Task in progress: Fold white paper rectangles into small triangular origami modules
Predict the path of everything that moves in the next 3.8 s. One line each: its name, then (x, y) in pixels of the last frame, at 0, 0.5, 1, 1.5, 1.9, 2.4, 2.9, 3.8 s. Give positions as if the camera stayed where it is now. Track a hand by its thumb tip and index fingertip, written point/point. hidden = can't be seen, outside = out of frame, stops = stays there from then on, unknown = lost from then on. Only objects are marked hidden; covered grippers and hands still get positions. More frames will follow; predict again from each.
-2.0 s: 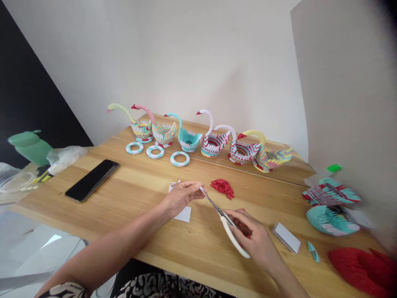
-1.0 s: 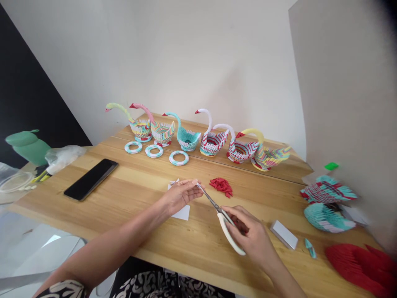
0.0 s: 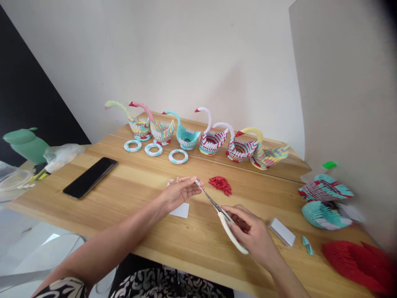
scissors with cream handles: (222, 213) (216, 208) (256, 187) (260, 190) stops
small folded white paper module: (197, 182) (197, 183) (198, 181) (203, 190) (204, 186) (199, 189) (195, 194) (189, 195)
left hand: (196, 178)/(198, 181) (197, 179)/(198, 181) (199, 180)/(199, 181) (205, 191)/(207, 187) (180, 179)/(183, 172) (172, 184)/(178, 182) (177, 187)/(173, 183) (169, 185)/(170, 184)
right hand: (227, 219)/(220, 210) (223, 217)/(216, 205) (258, 190)/(256, 187) (205, 189)/(203, 190) (205, 184)/(204, 186) (200, 191)/(197, 190) (197, 195)/(193, 194) (195, 198)/(189, 196)

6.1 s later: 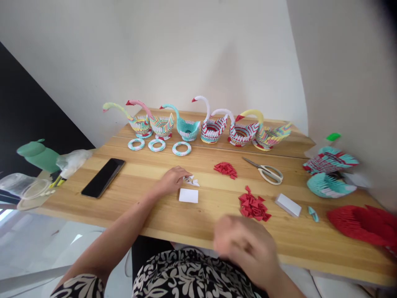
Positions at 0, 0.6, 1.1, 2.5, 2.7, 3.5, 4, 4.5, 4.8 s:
white origami paper piece: (189, 195) (187, 197) (188, 196) (210, 172) (210, 173) (208, 177) stops
left hand: (181, 178)/(193, 177) (193, 183)/(199, 180) (197, 187)/(200, 181) (210, 171)/(209, 178) (212, 178)/(210, 171) (210, 179)/(210, 176) (209, 179)/(209, 177) (210, 178)/(208, 179) (210, 177)/(208, 180)
right hand: (211, 223)/(207, 231) (192, 201)/(190, 203) (191, 202)/(190, 204) (218, 175)/(217, 177) (217, 175)/(217, 177) (217, 174)/(216, 175) stops

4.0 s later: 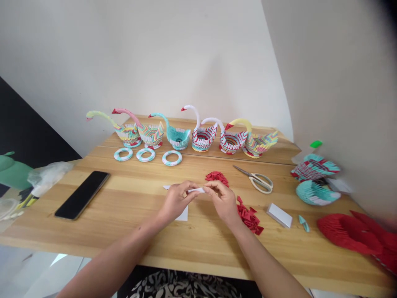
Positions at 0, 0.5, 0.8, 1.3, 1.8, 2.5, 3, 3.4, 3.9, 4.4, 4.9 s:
left hand: (198, 192)/(198, 190) (199, 191)/(197, 192) (199, 190)/(196, 193) (201, 190)/(195, 191) (199, 187)/(192, 194) (195, 182)/(190, 188) (197, 185)/(194, 193) (197, 186)/(193, 195) (197, 192)/(194, 201) (199, 192)/(199, 200) (199, 192)/(199, 197)

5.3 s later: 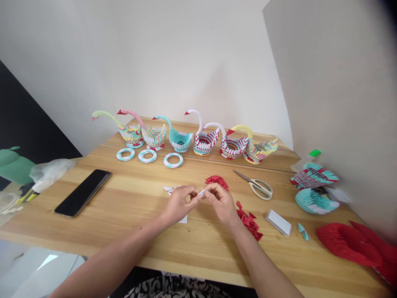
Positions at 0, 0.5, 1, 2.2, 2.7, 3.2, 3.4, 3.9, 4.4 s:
white origami paper piece: (201, 195) (205, 194) (204, 196) (202, 188) (196, 185) (197, 187) stops
left hand: (199, 195)/(198, 200) (200, 196)/(199, 203) (202, 195)/(198, 202) (200, 190)/(200, 189) (198, 187)/(200, 189) (197, 189)/(198, 196) (198, 190)/(198, 197) (198, 192)/(199, 200) (201, 193)/(200, 201)

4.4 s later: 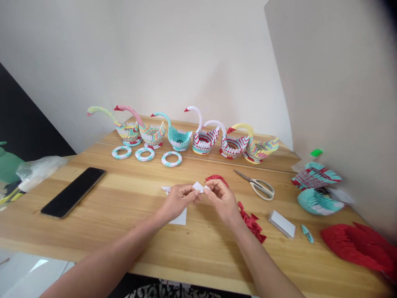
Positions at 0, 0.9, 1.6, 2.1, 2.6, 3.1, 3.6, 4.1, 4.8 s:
white origami paper piece: (198, 187) (202, 192) (196, 195) (197, 195) (197, 196) (199, 195) (199, 195) (201, 196) (200, 186)
left hand: (201, 192)/(200, 200) (204, 191)/(201, 195) (198, 190)/(194, 194) (200, 188)/(197, 194) (199, 189)/(196, 194) (202, 191)/(200, 195) (199, 193)/(198, 198) (202, 192)/(200, 197) (197, 186)/(195, 193)
right hand: (205, 189)/(206, 187) (203, 190)/(203, 180) (206, 195)/(197, 195) (207, 194)/(196, 193) (202, 191)/(199, 194) (204, 190)/(202, 194) stops

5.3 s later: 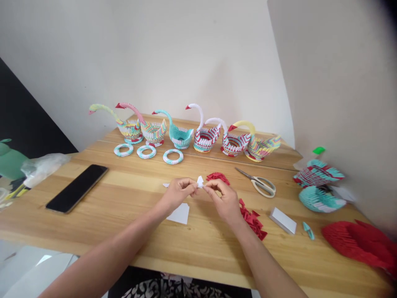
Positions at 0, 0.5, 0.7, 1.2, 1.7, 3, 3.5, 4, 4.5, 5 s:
white origami paper piece: (200, 182) (202, 185) (202, 183) (203, 191) (204, 191) (202, 181) (194, 175) (195, 172) (200, 177) (205, 189)
left hand: (200, 185)/(197, 193) (201, 187)/(199, 196) (204, 188)/(202, 191) (206, 192)/(201, 193) (204, 189)/(202, 193) (198, 182)/(197, 192) (194, 177)/(192, 182) (191, 176)/(192, 181) (199, 181)/(200, 185) (205, 191)/(203, 194)
right hand: (205, 187)/(205, 189) (205, 186)/(207, 189) (205, 186)/(207, 183) (203, 188)/(206, 192) (206, 186)/(209, 191) (252, 203)/(247, 221) unknown

